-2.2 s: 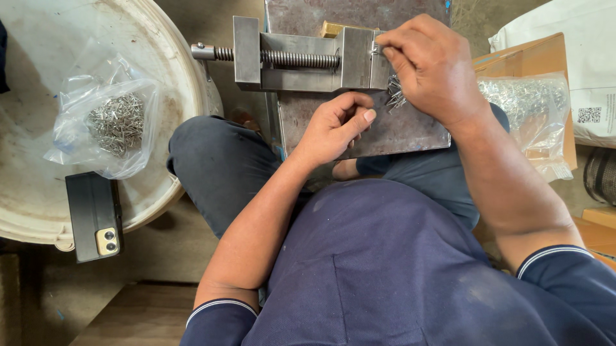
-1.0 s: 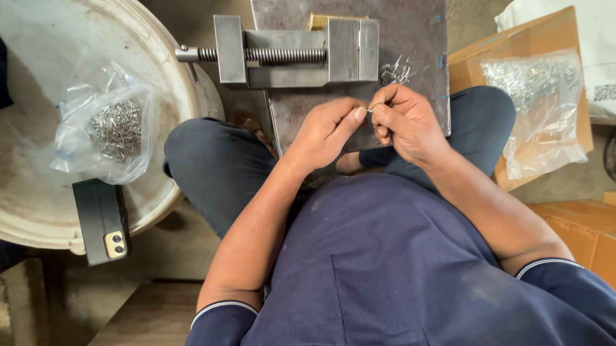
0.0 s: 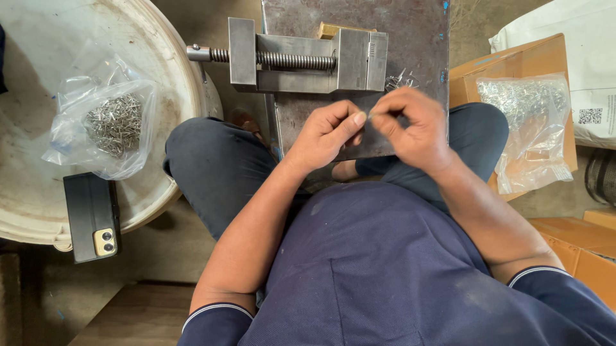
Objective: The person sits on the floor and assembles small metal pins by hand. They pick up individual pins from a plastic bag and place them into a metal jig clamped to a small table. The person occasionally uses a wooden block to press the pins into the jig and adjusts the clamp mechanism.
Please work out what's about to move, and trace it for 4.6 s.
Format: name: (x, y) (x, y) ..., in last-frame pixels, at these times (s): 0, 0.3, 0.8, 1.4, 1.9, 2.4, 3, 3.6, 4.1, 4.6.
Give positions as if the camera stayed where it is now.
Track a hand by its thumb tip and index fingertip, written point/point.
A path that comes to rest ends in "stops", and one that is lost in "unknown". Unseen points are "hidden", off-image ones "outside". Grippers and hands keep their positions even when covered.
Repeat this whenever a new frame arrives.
small metal pin: (370, 115) (376, 58) (373, 54) (376, 48) hidden hidden hidden hidden hidden hidden
small metal pin: hidden hidden hidden hidden hidden hidden (363, 114) (381, 45) hidden hidden
left hand: (362, 117)/(362, 127) (364, 118)/(364, 115) (368, 123)/(367, 117) (372, 127)/(368, 119) (367, 116)/(366, 112) (363, 114)/(360, 109) (361, 118)/(358, 126) (362, 123)/(364, 120) (360, 121)/(362, 115) (358, 118)/(359, 113)
right hand: (375, 116)/(380, 111) (389, 58)/(392, 57) (382, 50)/(388, 51) (384, 45)/(390, 46) (408, 53)/(413, 62) (391, 107)/(393, 105) (371, 115)/(368, 114) (390, 44)/(396, 45) (411, 45)/(409, 40) (396, 101)/(397, 96)

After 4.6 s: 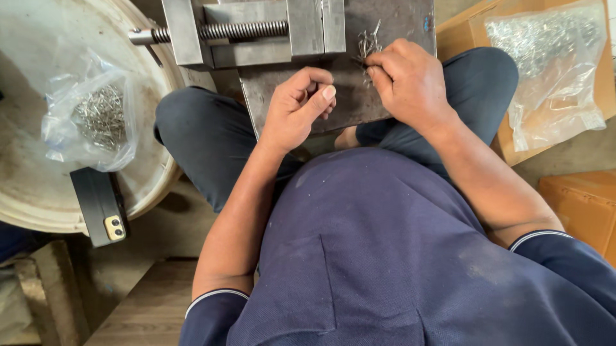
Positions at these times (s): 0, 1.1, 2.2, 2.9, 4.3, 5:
small metal pin: hidden (360, 80) (346, 87) (347, 15) (340, 11) (340, 15)
left hand: (330, 92)/(332, 86) (351, 99)/(342, 75) (345, 93)/(343, 96) (340, 94)/(345, 99) (339, 92)/(347, 88) (339, 93)/(347, 88)
right hand: (372, 68)/(373, 63) (365, 75)/(370, 74) (353, 80)/(357, 78) (356, 9)/(361, 6) (347, 8)/(354, 4) (357, 14)/(357, 9)

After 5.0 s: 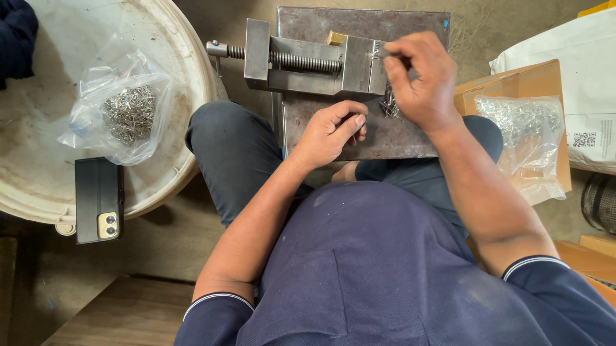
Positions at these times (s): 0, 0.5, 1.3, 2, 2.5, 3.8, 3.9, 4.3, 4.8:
small metal pin: hidden (370, 116) (383, 58) hidden hidden hidden hidden hidden hidden
small metal pin: hidden hidden hidden (367, 116) (371, 126) (376, 54) hidden hidden hidden
small metal pin: hidden hidden hidden hidden hidden hidden hidden (402, 79) (369, 71)
left hand: (361, 119)/(368, 116) (364, 120)/(363, 100) (368, 120)/(366, 114) (365, 120)/(351, 113) (370, 132)/(360, 120) (367, 124)/(364, 114) (368, 123)/(364, 113) stops
right hand: (392, 57)/(394, 53) (375, 118)/(371, 109) (395, 57)/(399, 58) (394, 96)/(392, 90) (374, 121)/(372, 125) (386, 57)/(385, 55) (394, 60)/(392, 54) (402, 86)/(405, 83) (368, 75)/(373, 67)

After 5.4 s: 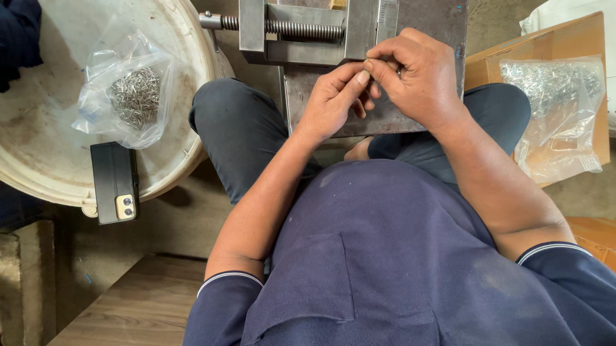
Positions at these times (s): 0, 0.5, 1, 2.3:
small metal pin: (366, 65) (375, 78) (385, 22) hidden
left hand: (364, 74)/(378, 74) (366, 79)/(374, 93) (374, 85)/(376, 85) (342, 258)/(336, 229)
right hand: (368, 62)/(374, 52) (384, 74)/(388, 66) (398, 22)/(396, 19) (409, 82)/(415, 86)

